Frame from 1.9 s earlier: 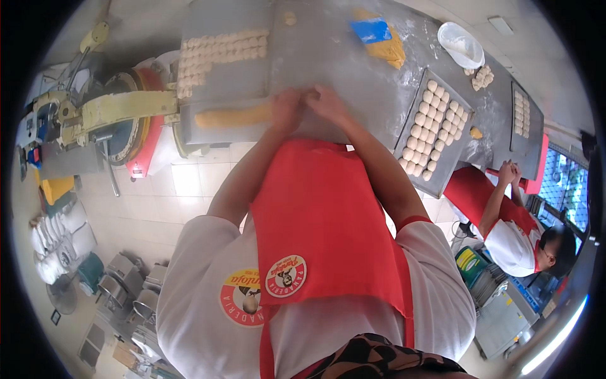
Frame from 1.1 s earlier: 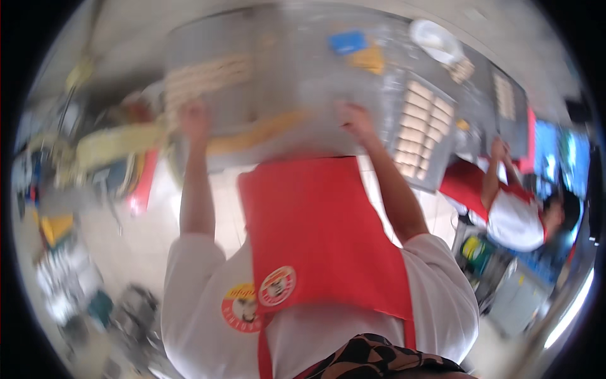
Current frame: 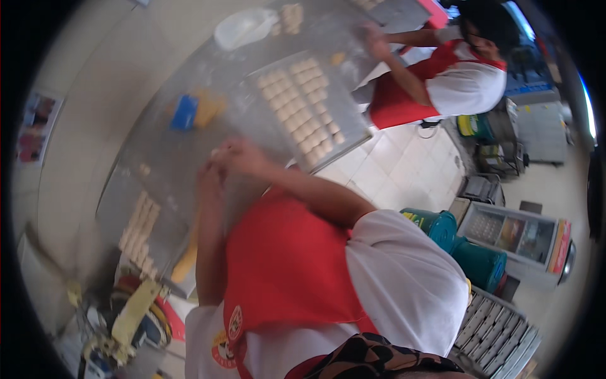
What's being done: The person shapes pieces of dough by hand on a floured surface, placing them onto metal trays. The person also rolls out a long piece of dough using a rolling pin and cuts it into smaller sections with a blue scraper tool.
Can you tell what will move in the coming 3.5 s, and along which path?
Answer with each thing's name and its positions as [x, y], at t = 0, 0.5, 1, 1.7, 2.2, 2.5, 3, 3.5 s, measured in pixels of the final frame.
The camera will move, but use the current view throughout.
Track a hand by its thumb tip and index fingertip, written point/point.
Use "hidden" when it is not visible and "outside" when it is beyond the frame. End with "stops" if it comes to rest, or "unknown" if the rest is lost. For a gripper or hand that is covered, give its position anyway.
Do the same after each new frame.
small pale dough piece: [217, 153] [220, 157] [223, 160] [231, 161] [256, 158] [258, 156] [258, 150] hidden
left hand: [217, 161]/[218, 155] [214, 162]/[221, 157] [222, 166]/[220, 159] [227, 162]/[226, 157] [252, 159]/[250, 156] [254, 156]/[252, 154] [254, 157]/[254, 151] [251, 163]/[243, 155]
right hand: [220, 156]/[221, 153] [223, 160]/[213, 146] [223, 158]/[220, 154] [230, 156]/[228, 153] [256, 156]/[255, 152] [262, 157]/[256, 147] [261, 148]/[258, 144] [241, 144]/[242, 136]

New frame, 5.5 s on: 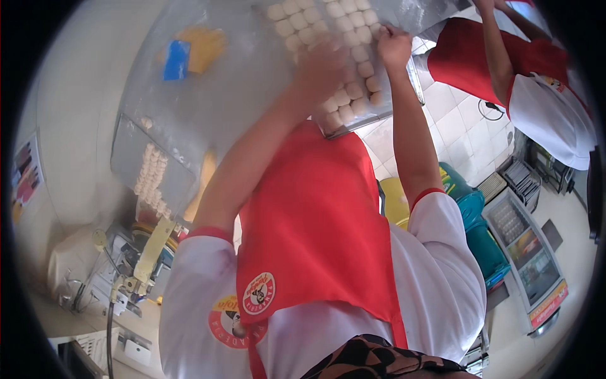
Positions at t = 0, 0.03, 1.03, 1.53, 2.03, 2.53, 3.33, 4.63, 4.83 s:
small pale dough piece: hidden hidden hidden hidden [187, 156] [209, 138] [232, 117] [265, 97] [265, 100]
small yellow filling lump: hidden hidden hidden [219, 133] [193, 152] [213, 137] hidden hidden hidden
left hand: [345, 73]/[348, 50] [332, 78]/[334, 55] [218, 160]/[206, 159] [170, 203]/[169, 205] [189, 157]/[191, 151] [201, 139]/[210, 126] [232, 122]/[228, 113] [266, 109]/[256, 100] [259, 119]/[251, 112]
right hand: [381, 29]/[385, 27] [382, 29]/[386, 27] [209, 158]/[208, 148] [200, 133]/[206, 130] [185, 168]/[189, 154] [211, 144]/[197, 128] [231, 123]/[232, 112] [256, 100]/[260, 87] [237, 94]/[234, 77]

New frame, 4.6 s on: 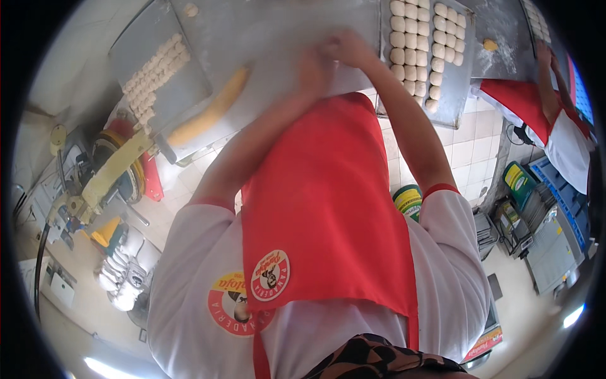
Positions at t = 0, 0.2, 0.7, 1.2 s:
small pale dough piece: [331, 49] [330, 52] [327, 60] [365, 63]
left hand: [328, 60]/[321, 48] [313, 66]/[308, 56] [318, 64]/[320, 54] [356, 59]/[358, 50]
right hand: [323, 47]/[330, 40] [311, 32]/[318, 16] [337, 66]/[333, 52] [364, 70]/[372, 60]

